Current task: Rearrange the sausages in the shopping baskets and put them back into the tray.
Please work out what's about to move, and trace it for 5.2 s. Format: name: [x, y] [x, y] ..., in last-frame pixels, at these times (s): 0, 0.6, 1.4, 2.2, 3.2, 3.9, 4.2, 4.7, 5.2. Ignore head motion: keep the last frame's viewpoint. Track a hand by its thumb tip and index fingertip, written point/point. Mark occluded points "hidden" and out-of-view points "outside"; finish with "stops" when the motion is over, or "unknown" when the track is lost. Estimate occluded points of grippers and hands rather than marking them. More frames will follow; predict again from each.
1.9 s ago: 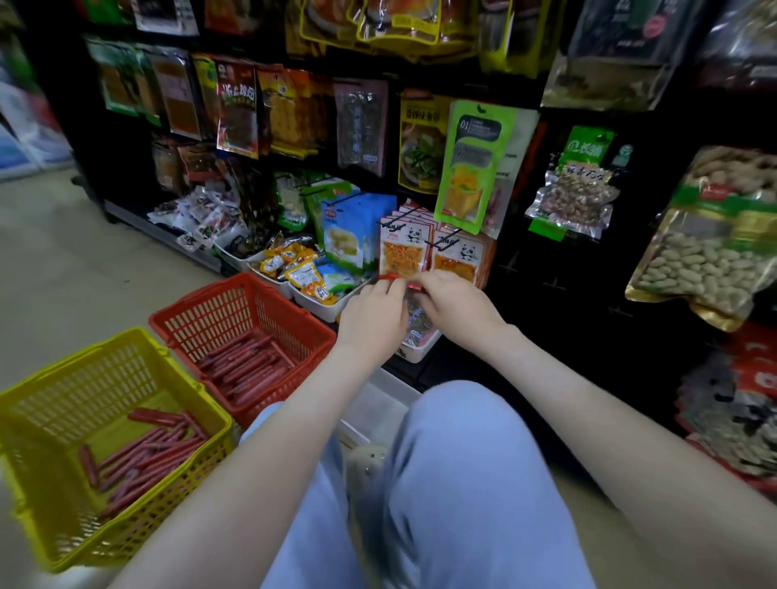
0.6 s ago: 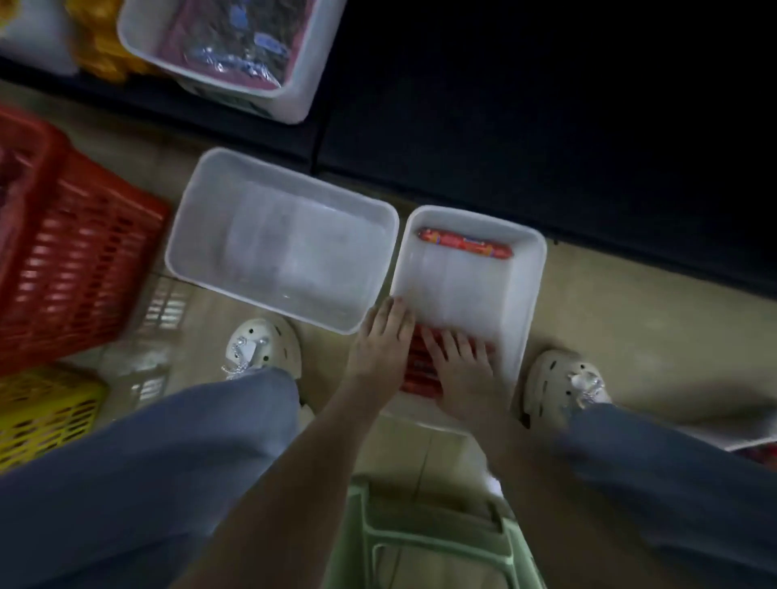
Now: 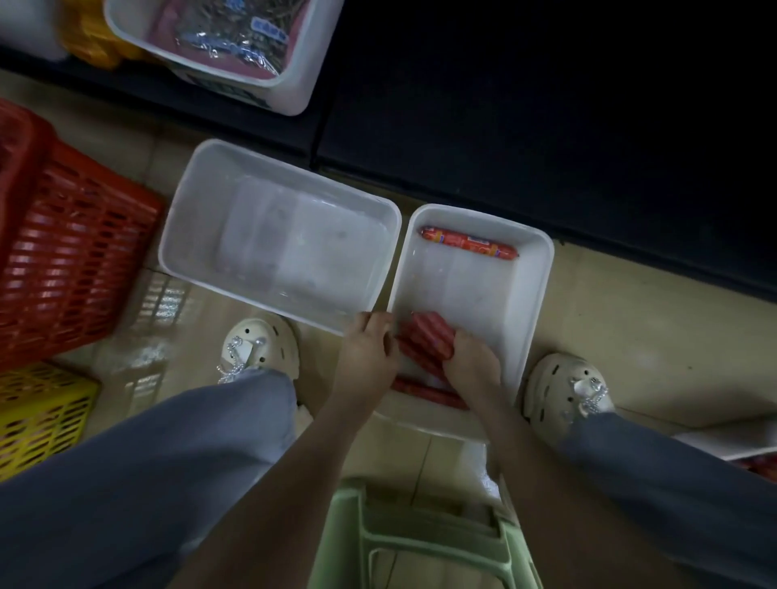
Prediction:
bunch of thin red sausages: [431, 336] [493, 304] hidden outside outside outside hidden hidden hidden
bunch of three red sausages: [422, 383] [422, 383] [422, 383] [422, 383] [422, 383] [422, 383] [422, 383] [422, 383] [422, 321]
left hand: [382, 333]/[388, 322] [466, 258]/[498, 227] unknown
right hand: [445, 354]/[455, 340] [480, 295]/[442, 238] unknown

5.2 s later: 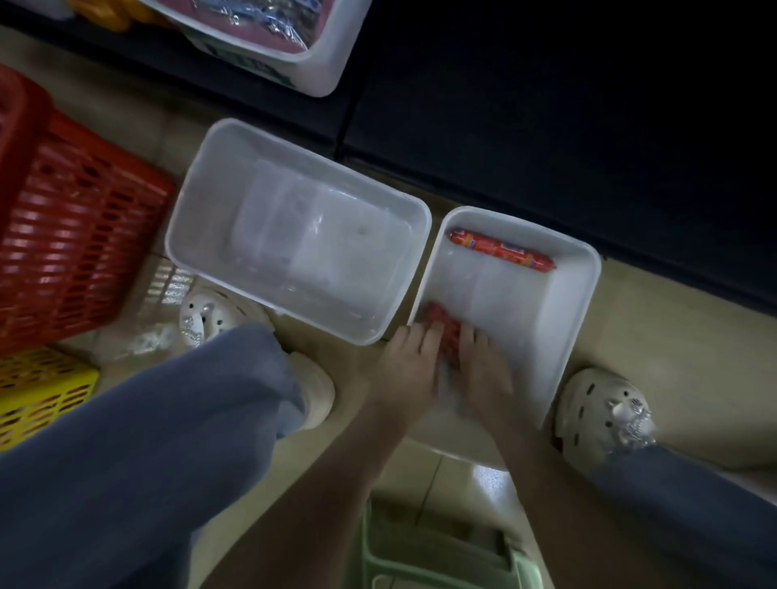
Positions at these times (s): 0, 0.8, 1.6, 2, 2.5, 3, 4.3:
bunch of three red sausages: [444, 333] [434, 278] [440, 255] hidden hidden outside hidden
single red sausage with orange label: [501, 250] [501, 250] [527, 248] hidden hidden outside hidden
left hand: [431, 352]/[439, 324] [456, 274]/[446, 258] [486, 262]/[488, 250] unknown
right hand: [451, 353]/[461, 323] [472, 270]/[468, 250] [504, 247]/[476, 254] unknown

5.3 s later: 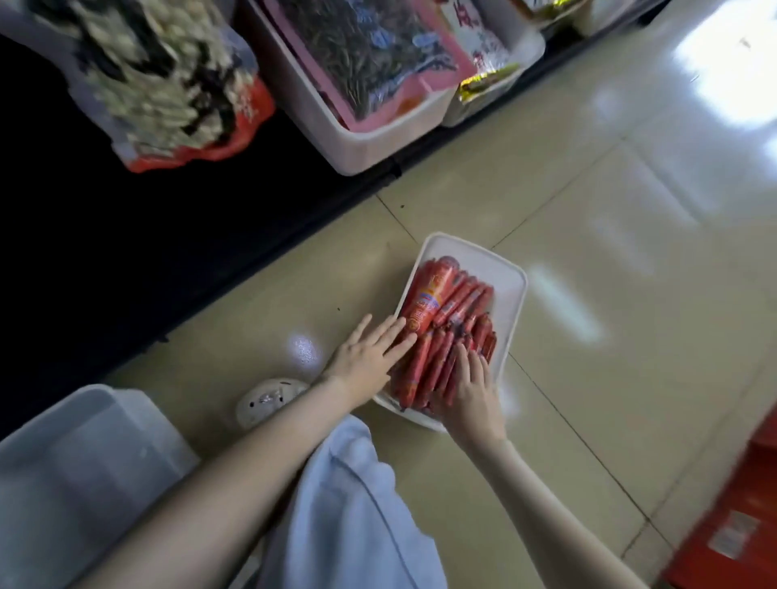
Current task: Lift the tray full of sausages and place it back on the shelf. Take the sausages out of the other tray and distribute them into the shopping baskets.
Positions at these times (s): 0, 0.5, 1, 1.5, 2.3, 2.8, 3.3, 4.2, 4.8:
thick red sausage: [430, 298] [429, 291] [363, 298] outside outside outside stops
bunch of five red sausages: [437, 364] [437, 364] [437, 364] [437, 364] [437, 364] [437, 364] [437, 364] [437, 364] [447, 346]
left hand: [389, 365]/[415, 323] [371, 340]/[376, 289] [363, 318]/[361, 291] outside outside outside unknown
right hand: [425, 388]/[460, 346] [407, 308]/[420, 314] [353, 348]/[361, 313] outside outside outside unknown

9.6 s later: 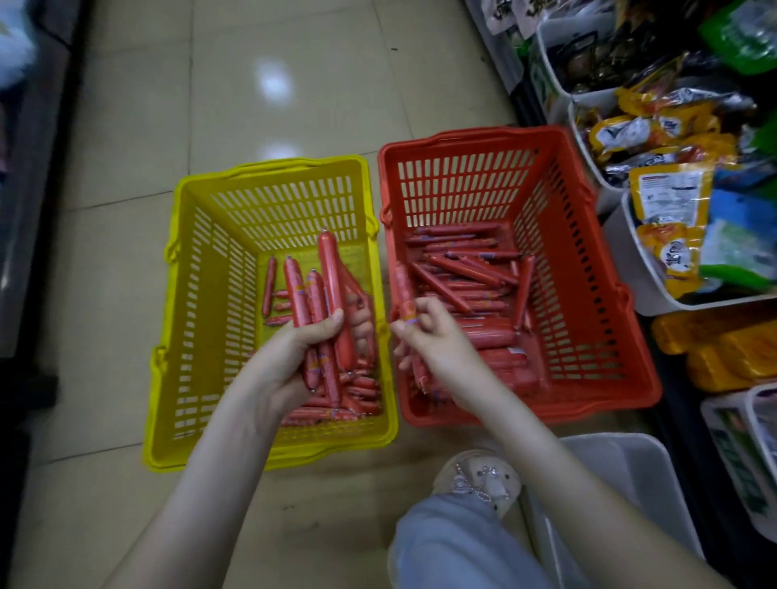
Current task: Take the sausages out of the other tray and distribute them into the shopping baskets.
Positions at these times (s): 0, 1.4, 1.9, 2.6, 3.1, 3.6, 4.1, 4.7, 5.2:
bunch of five red sausages: [319, 318] [371, 334] hidden hidden hidden hidden hidden hidden hidden
left hand: [348, 318]/[354, 305] [392, 329]/[408, 324] [366, 360]/[350, 317] unknown
right hand: [386, 332]/[389, 313] [382, 309]/[372, 317] [422, 355]/[426, 307] unknown

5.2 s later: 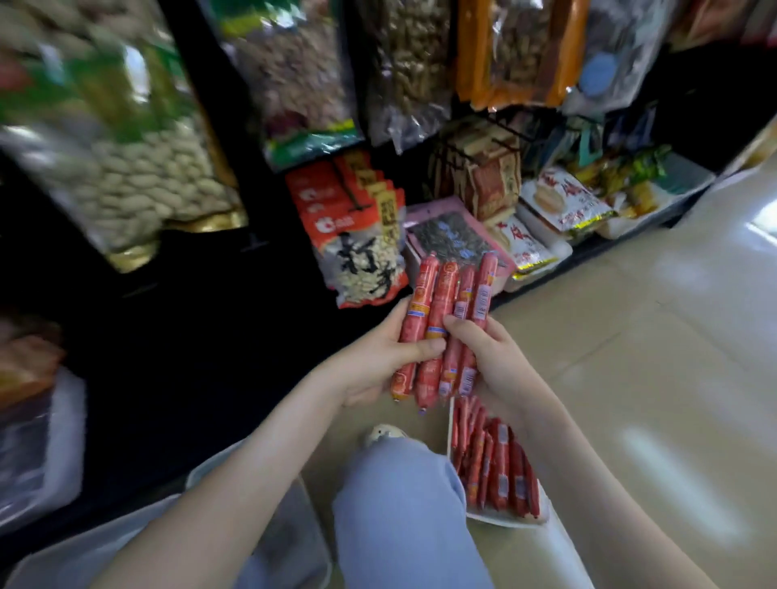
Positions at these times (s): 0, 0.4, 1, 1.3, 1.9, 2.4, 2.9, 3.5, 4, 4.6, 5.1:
bunch of four red sausages: [443, 328] [185, 400] outside outside outside hidden outside hidden hidden hidden hidden
left hand: [438, 349]/[438, 302] [183, 426]/[181, 361] outside outside outside unknown
right hand: [437, 320]/[423, 314] [165, 397]/[155, 392] outside outside outside outside outside outside [138, 399]/[134, 355] [507, 433]/[517, 411] [465, 461]/[483, 431]

